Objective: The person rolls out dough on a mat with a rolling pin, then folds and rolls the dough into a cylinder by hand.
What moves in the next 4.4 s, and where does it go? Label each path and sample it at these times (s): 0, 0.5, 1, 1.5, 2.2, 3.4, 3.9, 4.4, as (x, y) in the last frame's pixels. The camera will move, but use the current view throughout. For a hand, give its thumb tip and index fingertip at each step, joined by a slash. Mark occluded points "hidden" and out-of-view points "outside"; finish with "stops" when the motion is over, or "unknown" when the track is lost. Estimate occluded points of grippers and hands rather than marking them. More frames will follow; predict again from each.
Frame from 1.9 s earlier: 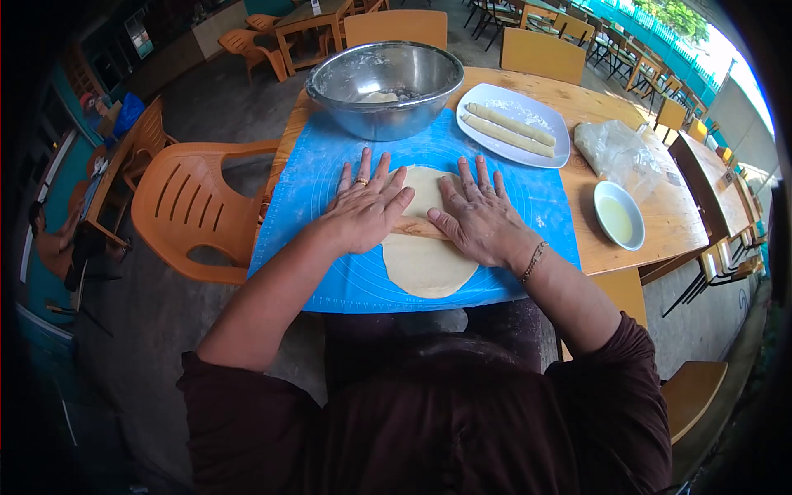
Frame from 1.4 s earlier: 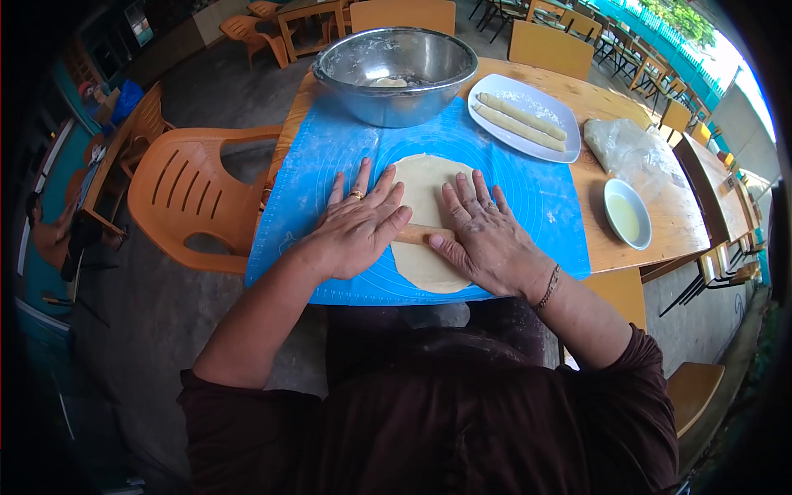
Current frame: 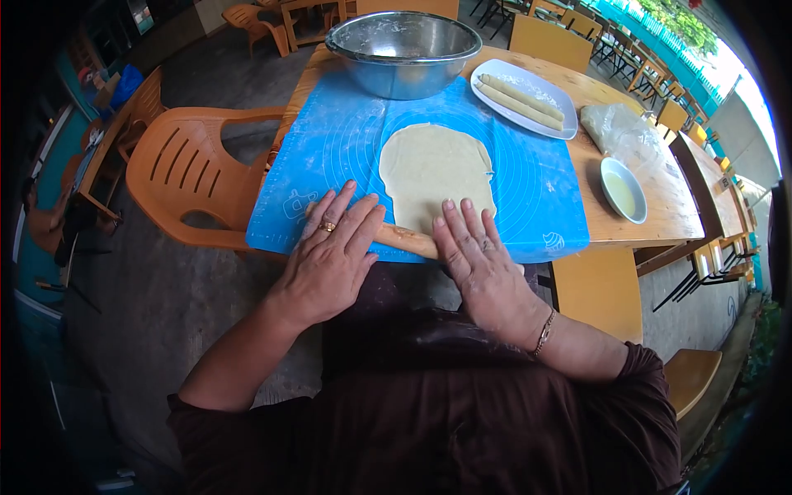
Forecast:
wooden rolling pin: (403, 239) (446, 135) (506, 125) (494, 131) (441, 133) (475, 86) (681, 111) (693, 105)
flat sheet of dough: (437, 186) (443, 189) (447, 176) (450, 171) (447, 183) (458, 176) (569, 234) (579, 204)
left hand: (370, 255)/(380, 207) (387, 137)/(380, 96) (444, 268)/(462, 236) (444, 245)/(452, 232) (414, 157)/(403, 129) (429, 147)/(421, 145) (478, 211)/(472, 200) (523, 179)/(522, 163)
right hand: (455, 269)/(441, 219) (536, 174)/(535, 160) (528, 179)/(533, 169) (520, 185)/(524, 176) (479, 162)/(480, 146) (496, 163)/(500, 162) (616, 240)/(612, 228) (623, 222)/(622, 213)

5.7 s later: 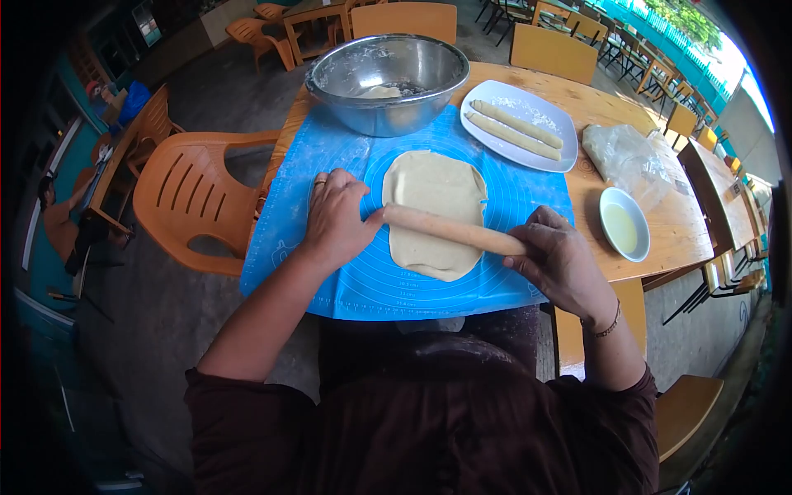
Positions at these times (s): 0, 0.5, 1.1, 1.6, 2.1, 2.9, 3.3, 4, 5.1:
wooden rolling pin: (460, 233) (469, 243) (431, 261) (439, 277) (444, 286) (433, 313) (441, 224) (449, 253) (457, 275)
flat sheet of dough: (434, 208) (434, 208) (440, 216) (434, 222) (434, 226) (435, 229) (435, 238) (440, 224) (443, 225)
left hand: (371, 209)/(364, 193) (376, 207)/(386, 197) (426, 221)/(402, 173) (411, 253)/(401, 199) (417, 291)/(398, 229) (387, 315)/(396, 296) (387, 232)/(402, 211) (438, 297)/(422, 234) (444, 269)/(419, 213)
right hand: (509, 263)/(512, 239) (518, 279)/(516, 244) (458, 272)/(464, 231) unknown

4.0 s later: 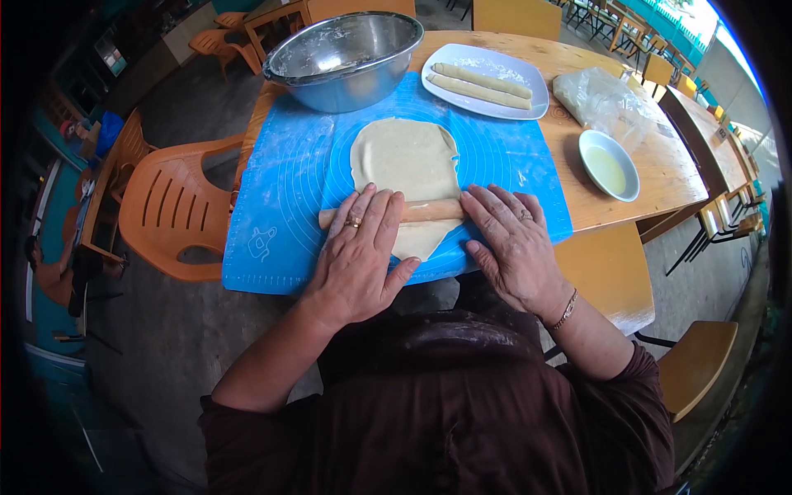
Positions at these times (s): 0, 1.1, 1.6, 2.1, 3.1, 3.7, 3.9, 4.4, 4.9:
wooden rolling pin: (423, 212) (436, 235) (432, 251) (425, 225) (412, 182) (399, 221) (400, 235) (398, 221) (501, 157)
left hand: (418, 260)/(392, 197) (419, 228)/(388, 177) (415, 272)/(398, 216) (359, 239)/(376, 208) (414, 155)/(391, 127) (404, 265)/(385, 201) (403, 298)/(385, 229) (313, 235)/(329, 177) (430, 195)/(409, 153)
right hand: (472, 245)/(467, 195) (457, 216)/(475, 169) (466, 265)/(482, 192) (502, 241)/(480, 202) (418, 158)/(443, 110) (430, 261)/(446, 193) (446, 277)/(446, 218) (489, 255)/(472, 221) (557, 202)/(545, 179)

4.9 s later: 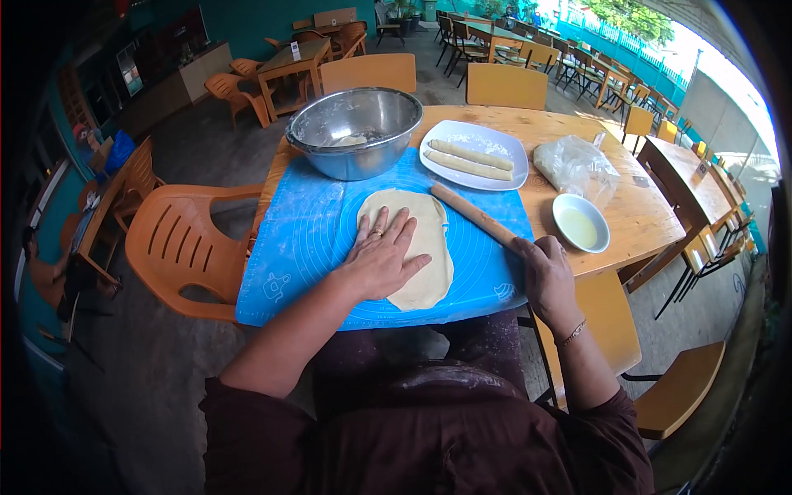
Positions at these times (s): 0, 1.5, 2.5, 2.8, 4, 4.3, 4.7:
left hand: (424, 256)/(407, 220) (423, 217)/(424, 202) (368, 177)/(365, 174) (369, 176)/(366, 171) (361, 178)/(357, 173) (364, 178)/(360, 172) (368, 184)/(364, 177)
right hand: (533, 258)/(521, 240) (554, 222)/(562, 219) (363, 256)/(376, 209) (408, 342)/(394, 285) (346, 263)/(354, 217) (396, 239)/(416, 195) (433, 330)/(431, 288)

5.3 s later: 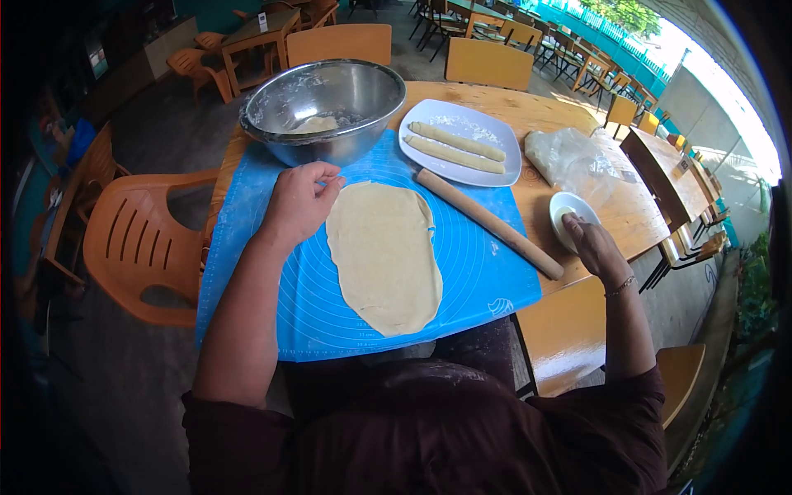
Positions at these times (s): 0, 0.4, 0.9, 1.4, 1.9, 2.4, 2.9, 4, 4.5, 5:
left hand: (339, 181)/(334, 172) (342, 179)/(336, 172) (339, 176)/(333, 170) (349, 185)/(342, 173) (345, 184)/(338, 174) (348, 185)/(341, 174) (347, 182)/(340, 172) (421, 329)/(416, 310) (426, 328)/(419, 311) (401, 338)/(401, 328)
right hand: (567, 217)/(568, 223) (442, 346)/(427, 298) (334, 347)/(334, 274) (368, 351)/(375, 279) (340, 250)/(366, 199) (401, 304)/(427, 238) (335, 301)/(333, 243) (476, 311)/(472, 291) (471, 325)/(464, 309) (443, 346)/(438, 320)

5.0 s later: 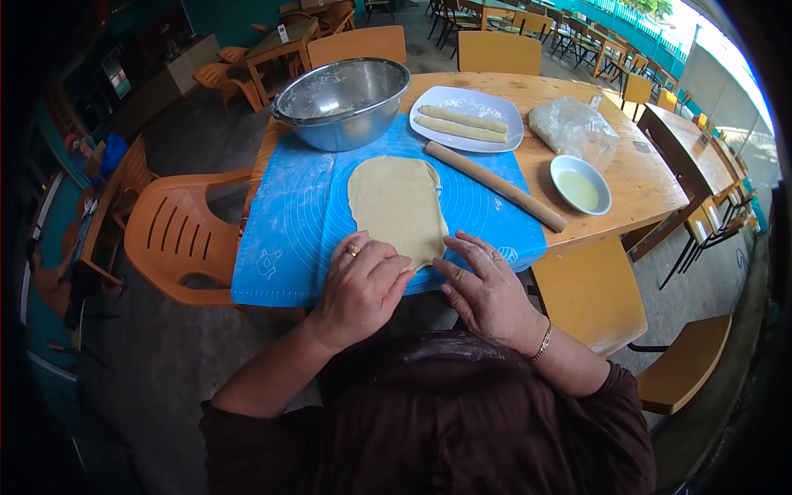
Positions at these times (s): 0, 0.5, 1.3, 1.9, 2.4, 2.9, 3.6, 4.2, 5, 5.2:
left hand: (407, 275)/(406, 264) (404, 284)/(398, 268) (385, 253)/(388, 250) (373, 250)/(375, 245) (386, 280)/(388, 263) (377, 259)/(379, 255) (390, 267)/(389, 252) (399, 259)/(394, 256) (410, 289)/(416, 265) (421, 311)/(415, 266)
right hand: (447, 286)/(441, 260) (425, 274)/(424, 262) (413, 273)/(419, 257) (402, 268)/(409, 256) (405, 264)/(411, 256) (398, 266)/(410, 257) (398, 260)/(412, 256) (415, 265)/(418, 256) (429, 281)/(426, 263) (425, 295)/(422, 264)

